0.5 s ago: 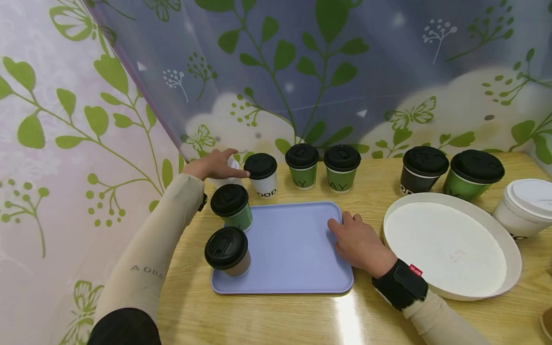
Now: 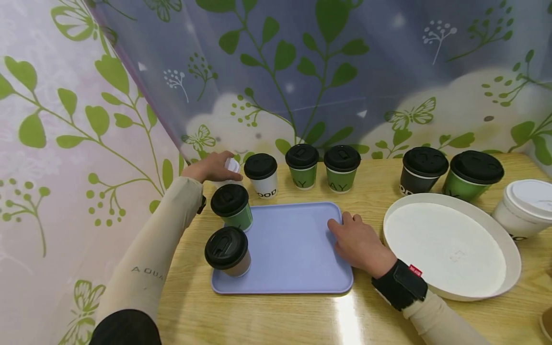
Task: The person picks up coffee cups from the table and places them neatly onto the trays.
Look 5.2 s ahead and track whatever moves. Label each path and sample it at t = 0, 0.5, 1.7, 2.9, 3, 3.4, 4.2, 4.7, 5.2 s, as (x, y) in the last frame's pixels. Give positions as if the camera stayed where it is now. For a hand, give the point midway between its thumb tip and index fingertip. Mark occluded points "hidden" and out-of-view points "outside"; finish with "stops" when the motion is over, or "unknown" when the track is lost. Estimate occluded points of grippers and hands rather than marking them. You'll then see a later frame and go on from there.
white paper cup with white lid: (228, 174) (227, 173) (215, 159) (242, 165) (244, 167) (252, 174) (260, 185) (263, 186) (268, 185)
left hand: (240, 167) (238, 166) (221, 144) (248, 148) (251, 151) (260, 159) (269, 171) (273, 171) (277, 171)

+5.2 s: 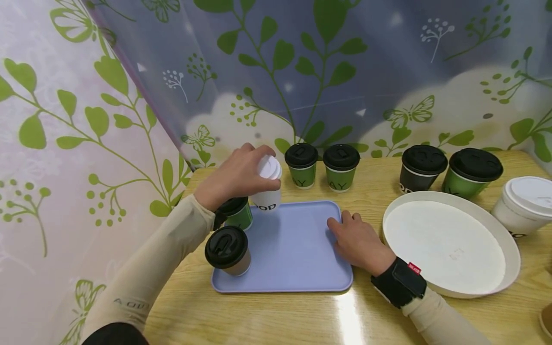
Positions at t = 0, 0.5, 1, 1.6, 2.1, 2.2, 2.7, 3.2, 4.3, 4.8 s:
white paper cup with white lid: (267, 184) (268, 185) (270, 186) (273, 189) (274, 191) (274, 193) (273, 199) (274, 202) stops
left hand: (276, 170) (278, 171) (280, 172) (285, 177) (286, 178) (286, 180) (285, 186) stops

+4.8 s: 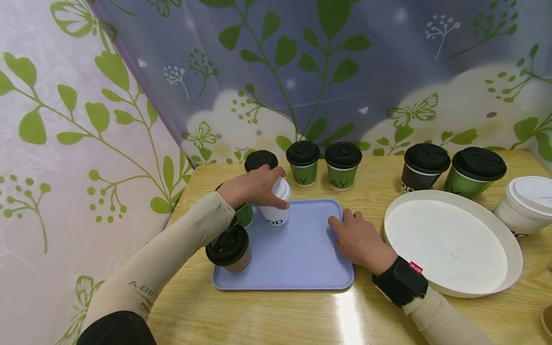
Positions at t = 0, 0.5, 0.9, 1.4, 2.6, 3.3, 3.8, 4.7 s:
white paper cup with black lid: (261, 160) (261, 160) (261, 160) (261, 160) (264, 167) (268, 147) (271, 148) hidden
left hand: (287, 189) (290, 178) (283, 159) (277, 154) (273, 158) (272, 136) (275, 134) (270, 137)

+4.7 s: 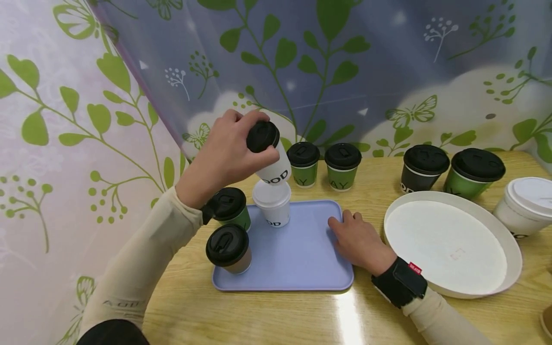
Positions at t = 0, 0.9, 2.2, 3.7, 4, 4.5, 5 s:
white paper cup with black lid: (270, 153) (274, 191) (278, 234) (276, 246) (276, 246) (272, 244) (272, 244)
left hand: (271, 138) (278, 176) (285, 217) (283, 232) (284, 232) (287, 216) (296, 164)

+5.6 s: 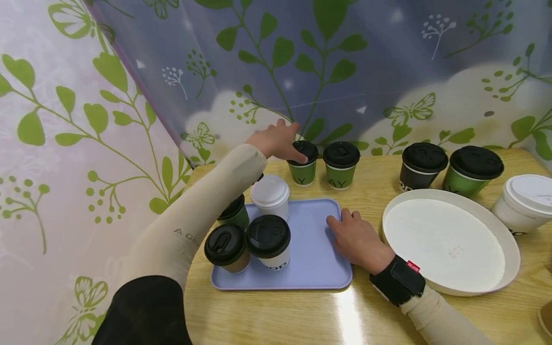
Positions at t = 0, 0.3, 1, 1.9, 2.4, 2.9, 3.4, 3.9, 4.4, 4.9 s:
green paper cup with black lid: (302, 164) (302, 164) (303, 163) (301, 163) (301, 165) (299, 166) (300, 169) (304, 173) (311, 179) (312, 186)
left hand: (302, 144) (304, 145) (306, 151) (304, 148) (305, 148) (307, 156) (306, 158) (308, 163) (316, 169) (317, 173)

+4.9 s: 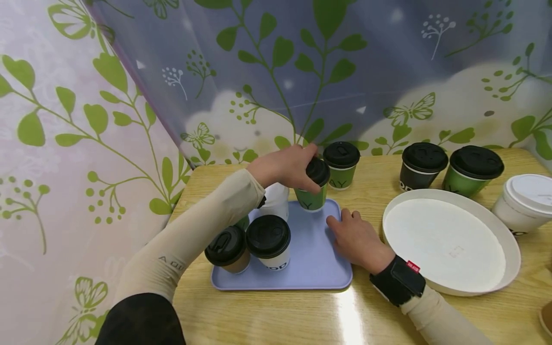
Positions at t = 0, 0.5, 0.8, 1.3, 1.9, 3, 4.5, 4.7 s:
green paper cup with black lid: (312, 186) (313, 190) (314, 192) (314, 194) stops
left hand: (317, 173) (318, 179) (318, 183) (317, 185) (318, 185) (318, 189) (345, 150) (349, 153)

